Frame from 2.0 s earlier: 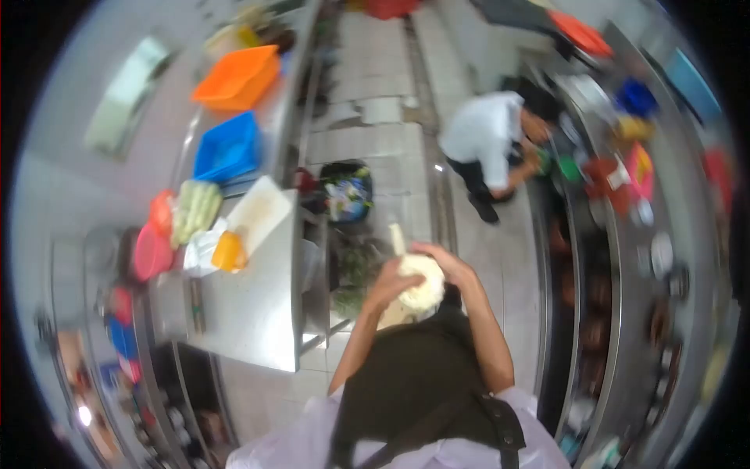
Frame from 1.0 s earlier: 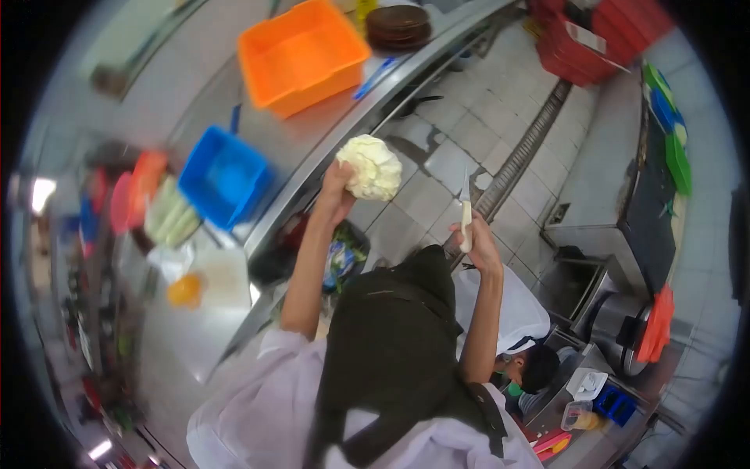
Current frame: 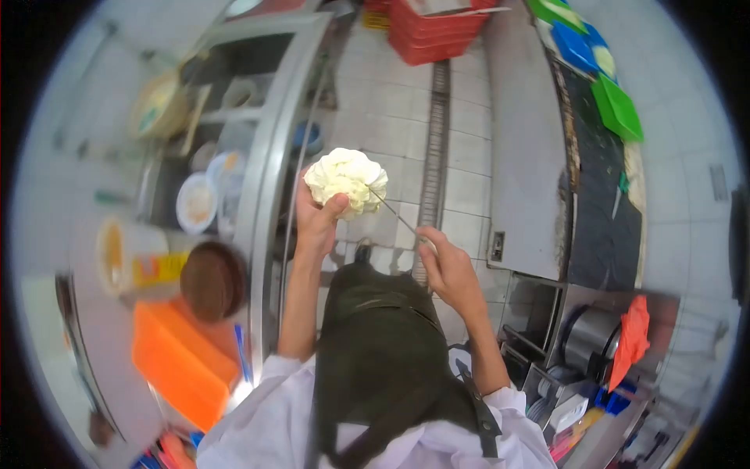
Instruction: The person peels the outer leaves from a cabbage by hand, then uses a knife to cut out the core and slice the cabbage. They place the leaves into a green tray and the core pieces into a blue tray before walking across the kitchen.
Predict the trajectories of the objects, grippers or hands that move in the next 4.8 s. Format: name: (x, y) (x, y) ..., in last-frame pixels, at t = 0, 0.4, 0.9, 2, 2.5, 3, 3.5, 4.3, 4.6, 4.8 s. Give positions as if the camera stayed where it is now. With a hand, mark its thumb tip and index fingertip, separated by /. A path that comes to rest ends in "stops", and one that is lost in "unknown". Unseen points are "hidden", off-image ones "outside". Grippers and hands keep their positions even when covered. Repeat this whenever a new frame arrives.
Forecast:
pale cabbage head: (346, 183) (472, 93) (512, 71) (604, 89) (594, 38) (582, 38) (574, 30) (559, 5) stops
white-handled knife: (403, 222) (491, 125) (539, 92) hidden (609, 50) (593, 51) (593, 47) (575, 19) (573, 20) (569, 17)
left hand: (344, 187)/(326, 154) (478, 81)/(470, 79) (515, 56)/(516, 67) (604, 93)/(614, 97) (594, 37)/(598, 43) (587, 36)/(586, 43) (574, 30)/(577, 31) (557, 3)/(564, 5) stops
right hand: (423, 246)/(421, 227) (487, 154)/(495, 130) (543, 96)/(544, 88) (599, 90)/(607, 95) (597, 37)/(613, 57) (584, 43)/(599, 54) (584, 38)/(595, 47) (567, 10)/(574, 22) stops

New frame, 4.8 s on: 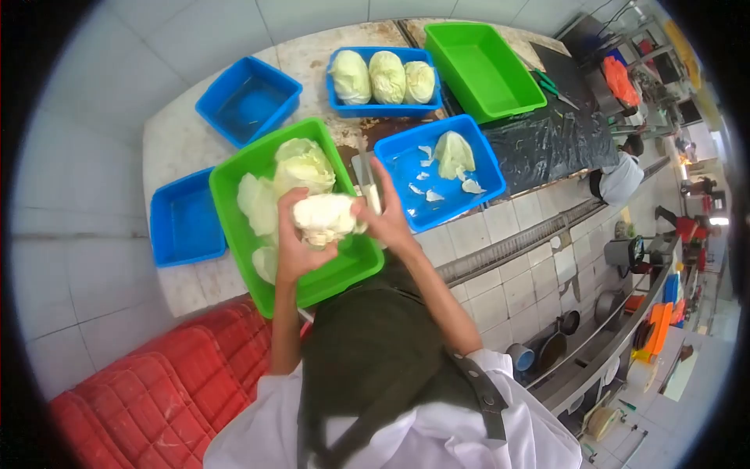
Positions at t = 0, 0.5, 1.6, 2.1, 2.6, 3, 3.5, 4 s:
pale cabbage head: (325, 218) (231, 284) (320, 209) (331, 204) (299, 215) (333, 208) (355, 215) (362, 223)
white-handled knife: (368, 185) (320, 139) (403, 164) (465, 164) (416, 196) (400, 217) (395, 196) (410, 193)
left hand: (335, 238)/(306, 191) (257, 300)/(248, 327) (337, 212)/(302, 198) (325, 188)/(368, 172) (275, 223)/(297, 187) (301, 220)/(320, 184) (325, 214)/(353, 188) (382, 236)/(349, 205)
right hand: (351, 201)/(375, 160) (292, 180)/(296, 162) (358, 194)/(391, 151) (439, 174)/(486, 153) (422, 193)/(418, 193) (402, 224)/(397, 224) (372, 215)/(393, 185) (380, 214)/(414, 182)

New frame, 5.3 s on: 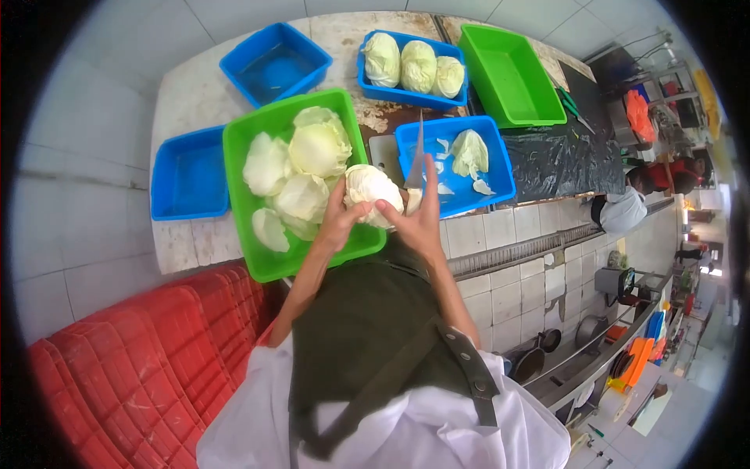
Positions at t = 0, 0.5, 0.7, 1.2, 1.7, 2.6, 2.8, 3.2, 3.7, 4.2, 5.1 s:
pale cabbage head: (373, 195) (377, 195) (350, 191) (339, 191) (342, 196) (355, 183) (355, 182) (354, 177) (356, 195) (307, 206) (203, 264)
white-handled knife: (417, 172) (425, 169) (414, 192) (382, 201) (381, 206) (394, 200) (401, 208) (385, 191) (396, 169) (349, 163) (299, 101)
left hand: (369, 199)/(363, 168) (378, 206)/(364, 166) (359, 202)/(341, 162) (348, 201)/(328, 163) (349, 197)/(334, 168) (358, 175)/(348, 157) (364, 180)/(352, 153) (361, 165)/(341, 151) (358, 195)/(359, 164) (321, 218)/(283, 184) (173, 256)/(176, 213)
right hand: (378, 200)/(425, 155) (400, 191)/(438, 152) (422, 209)/(425, 196) (400, 219)/(400, 201) (398, 228)/(402, 214) (412, 231)/(417, 217) (416, 236)/(416, 211) (391, 216)/(398, 199) (376, 187)/(399, 143) (314, 199)/(338, 145) (264, 138)/(308, 80)

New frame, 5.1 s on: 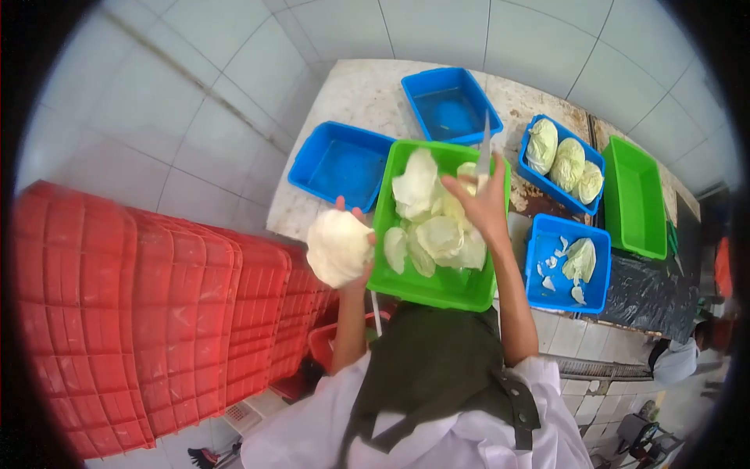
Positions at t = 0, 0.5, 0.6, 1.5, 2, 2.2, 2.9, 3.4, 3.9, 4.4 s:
pale cabbage head: (340, 247) (418, 248) (425, 252) (506, 256) (505, 252) (494, 242) (487, 245) (509, 250) (495, 246) (499, 241)
white-handled knife: (484, 161) (477, 209) (503, 215) (550, 252) (539, 259) (535, 269) (523, 281) (538, 284) (521, 285) (525, 266)
small cabbage leaf piece: hidden hidden (456, 234) (558, 267) stops
left hand: (314, 225)/(339, 193) (376, 223)/(426, 202) (391, 223)/(437, 207) (479, 227)/(509, 232) (505, 252)/(502, 228) (494, 233)/(492, 213) (486, 222)/(492, 222) (499, 244)/(502, 224) (489, 231)/(496, 216) (498, 223)/(499, 212)
right hand: (445, 176)/(495, 145) (442, 233)/(477, 182) (466, 227)/(495, 194) (500, 278)/(560, 234) (514, 271)/(558, 243) (535, 283)/(538, 277) (522, 309)/(530, 297) (538, 308)/(547, 299) (526, 313)/(534, 301) (522, 287)/(529, 278)

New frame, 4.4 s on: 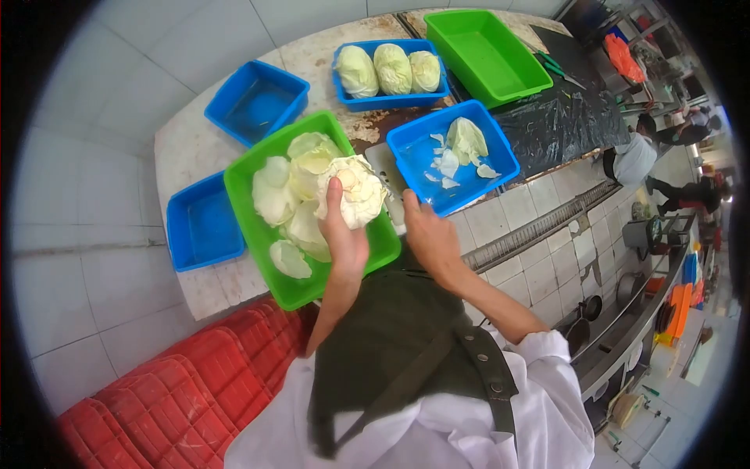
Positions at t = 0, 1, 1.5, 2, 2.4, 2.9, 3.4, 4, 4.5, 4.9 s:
pale cabbage head: (352, 191) (384, 198) (360, 198) (305, 216) (234, 278) (334, 216) (324, 210) (326, 206) (328, 211) (333, 213)
white-handled knife: (400, 191) (416, 174) (430, 168) (419, 154) (335, 141) (356, 160) (363, 212) (367, 217) (374, 219) (375, 226)
cupped cabbage leaf: hidden hidden (388, 192) (369, 182) (294, 231) hidden hidden hidden hidden hidden
left hand: (333, 178)/(336, 165) (379, 196)/(363, 176) (367, 212)/(337, 174) (320, 226)/(280, 197) (215, 288)/(218, 241) (313, 220)/(299, 188) (319, 214)/(308, 188) (311, 209)/(300, 189) (325, 212)/(307, 189) (326, 217)/(317, 194)
right hand: (411, 212)/(412, 199) (406, 193)/(420, 157) (392, 194)/(408, 157) (383, 176)/(400, 152) (301, 180)/(324, 129) (339, 204)/(345, 144) (379, 226)/(384, 215) (384, 231)/(383, 218) (392, 239)/(392, 225) (397, 248)/(396, 228)

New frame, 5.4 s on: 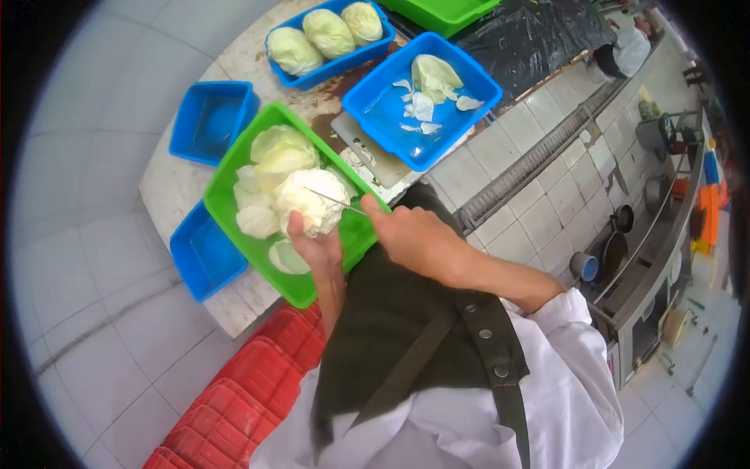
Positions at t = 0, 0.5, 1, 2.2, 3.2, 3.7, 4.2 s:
pale cabbage head: (312, 202) (299, 199) (287, 201) (298, 190) (292, 189) (293, 186) (319, 186)
white-handled knife: (348, 206) (355, 211) (337, 211) (347, 176) (346, 182) (349, 179) (342, 136)
left hand: (290, 209)/(295, 182) (278, 203)/(286, 181) (264, 216)/(267, 179) (275, 182)/(290, 165) (287, 193)/(271, 171) (285, 179)/(264, 176) (302, 194)/(292, 168)
right hand: (396, 235)/(380, 203) (399, 235)/(387, 207) (384, 229)/(376, 209) (361, 183)/(358, 172) (366, 191)/(364, 178) (369, 190)/(366, 176) (336, 184)/(334, 123)

